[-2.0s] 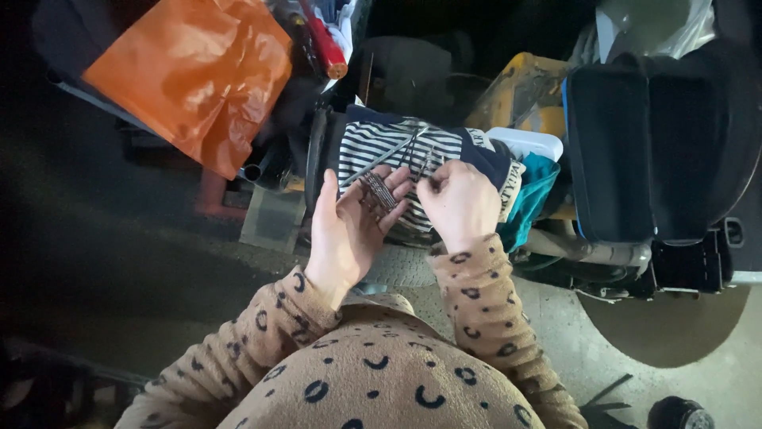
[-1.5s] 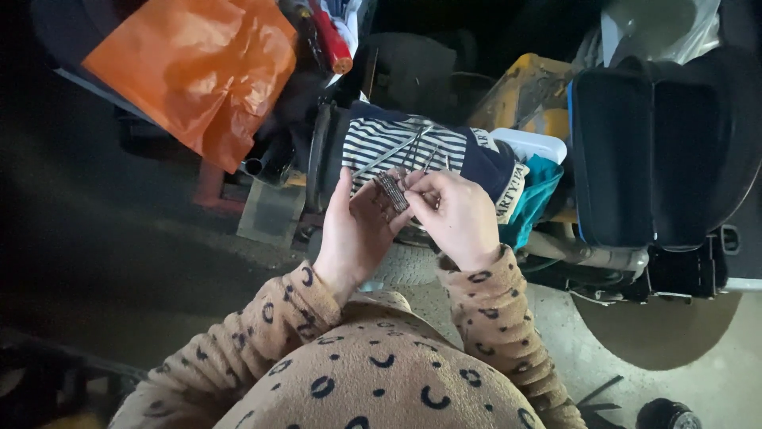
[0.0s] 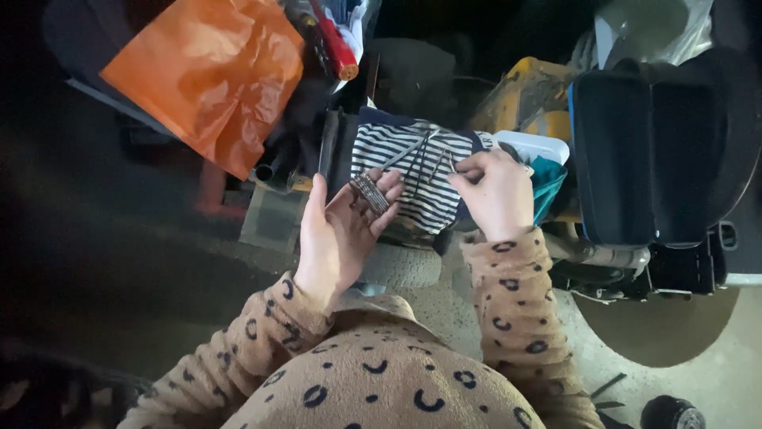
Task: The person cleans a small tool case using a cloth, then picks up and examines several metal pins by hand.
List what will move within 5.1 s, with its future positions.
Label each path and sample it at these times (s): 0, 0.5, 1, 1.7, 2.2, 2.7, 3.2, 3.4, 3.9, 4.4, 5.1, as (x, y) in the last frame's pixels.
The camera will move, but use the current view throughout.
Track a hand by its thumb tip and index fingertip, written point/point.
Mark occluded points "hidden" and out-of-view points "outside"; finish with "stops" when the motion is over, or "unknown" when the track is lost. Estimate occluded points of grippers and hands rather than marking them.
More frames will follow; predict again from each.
bundle of metal pins: (370, 193) (305, 230) (210, 356) outside outside outside outside outside outside (263, 383) (337, 169)
single metal pin: (451, 164) (474, 166) (394, 193) (172, 158) (83, 65) hidden hidden hidden hidden hidden hidden
left hand: (318, 168)/(381, 167) (225, 222)/(310, 190) (109, 377)/(212, 320) outside outside outside outside outside outside (154, 385)/(277, 336) (289, 120)/(361, 148)
right hand: (453, 173)/(459, 169) (477, 169)/(478, 168) (397, 206)/(391, 215) (199, 156)/(198, 158) (90, 67)/(90, 80) (14, 91)/outside outside outside (339, 281)/(343, 272) (444, 191)/(444, 194) (415, 177)/(418, 175)

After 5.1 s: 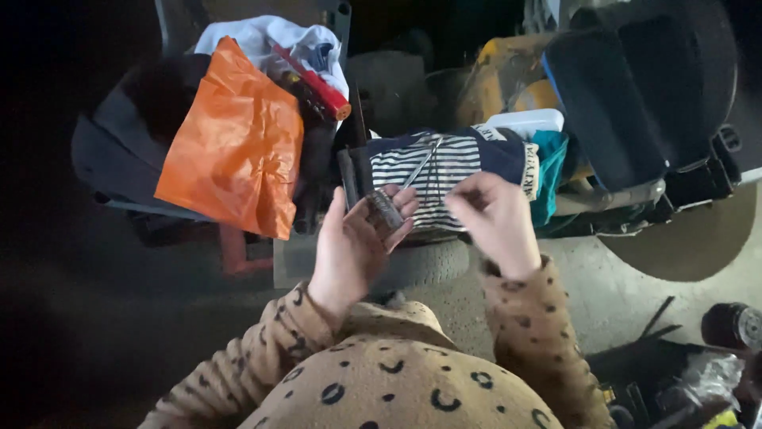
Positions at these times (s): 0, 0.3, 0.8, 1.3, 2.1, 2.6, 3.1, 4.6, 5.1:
bundle of metal pins: (385, 210) (391, 206) (378, 222) (389, 217) (396, 221) (410, 236) (417, 225) (387, 231) (379, 237)
left hand: (338, 185)/(396, 186) (349, 181)/(402, 181) (367, 203)/(383, 199) (369, 198)/(383, 202) (408, 223)/(403, 207) (410, 243)/(405, 233) (413, 234)/(407, 228) (385, 241)/(378, 233) (375, 245)/(372, 240)
right hand: (449, 196)/(449, 192) (409, 206)/(420, 207) (491, 190)/(494, 191) (395, 234)/(407, 204) (417, 228)/(418, 215) (426, 237)/(419, 225) (434, 226)/(437, 203) (461, 157)/(456, 153) (444, 190)/(433, 194)

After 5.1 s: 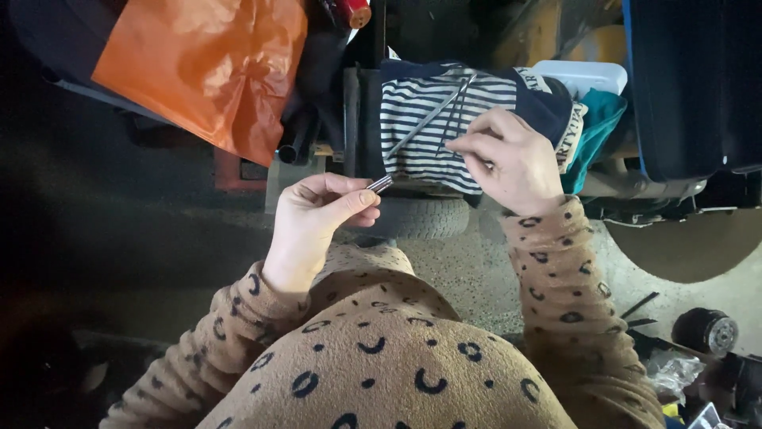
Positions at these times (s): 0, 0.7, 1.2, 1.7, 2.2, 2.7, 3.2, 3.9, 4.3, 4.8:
bundle of metal pins: (379, 185) (411, 191) (432, 202) (438, 214) (424, 216) (416, 207) (417, 194) (429, 200) (432, 196) (436, 203)
black zip tie: (458, 123) (499, 171) (493, 207) (434, 226) (417, 231) (425, 233) (424, 224) (416, 204) (423, 197) (429, 202)
left hand: (372, 193)/(370, 187) (403, 199)/(399, 189) (424, 211)/(419, 201) (427, 221)/(423, 204) (415, 219)/(411, 210) (414, 216)/(413, 204) (402, 201)/(408, 195) (420, 206)/(419, 199) (424, 205)/(418, 195) (424, 206)/(428, 200)
right hand: (468, 143)/(454, 144) (499, 163)/(503, 157) (499, 180)/(505, 173) (437, 192)/(442, 183) (424, 200)/(423, 189) (423, 211)/(417, 195) (449, 199)/(439, 184) (432, 224)/(429, 217) (433, 210)/(439, 207) (427, 220)/(430, 216)

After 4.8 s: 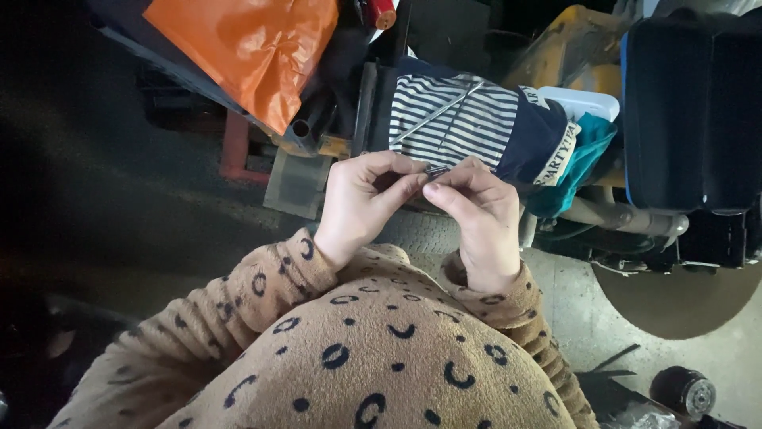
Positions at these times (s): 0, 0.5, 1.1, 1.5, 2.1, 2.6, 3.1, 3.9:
bundle of metal pins: (433, 173) (431, 175) (437, 173) (491, 211) (495, 305) (507, 379) (514, 426) outside
black zip tie: (427, 174) (428, 175) (440, 176) hidden hidden hidden hidden outside
left hand: (422, 175)/(427, 170) (418, 176)/(426, 173) (425, 177)/(428, 179) (476, 211)/(483, 212) (485, 299)/(493, 304) (503, 374)/(507, 378) (510, 422)/(514, 425) outside
right hand: (423, 187)/(427, 186) (426, 187)/(429, 186) (442, 185)/(446, 184) (494, 219)/(510, 220) (486, 307)/(497, 306) (503, 386)/(514, 384) outside outside

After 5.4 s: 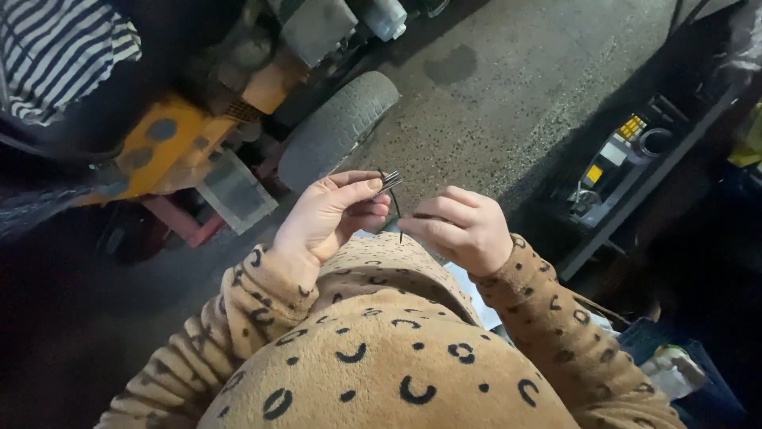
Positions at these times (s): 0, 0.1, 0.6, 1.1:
right hand: (411, 223)/(403, 224) (400, 224)/(394, 221) (402, 204)/(402, 204) (402, 204)/(406, 210)

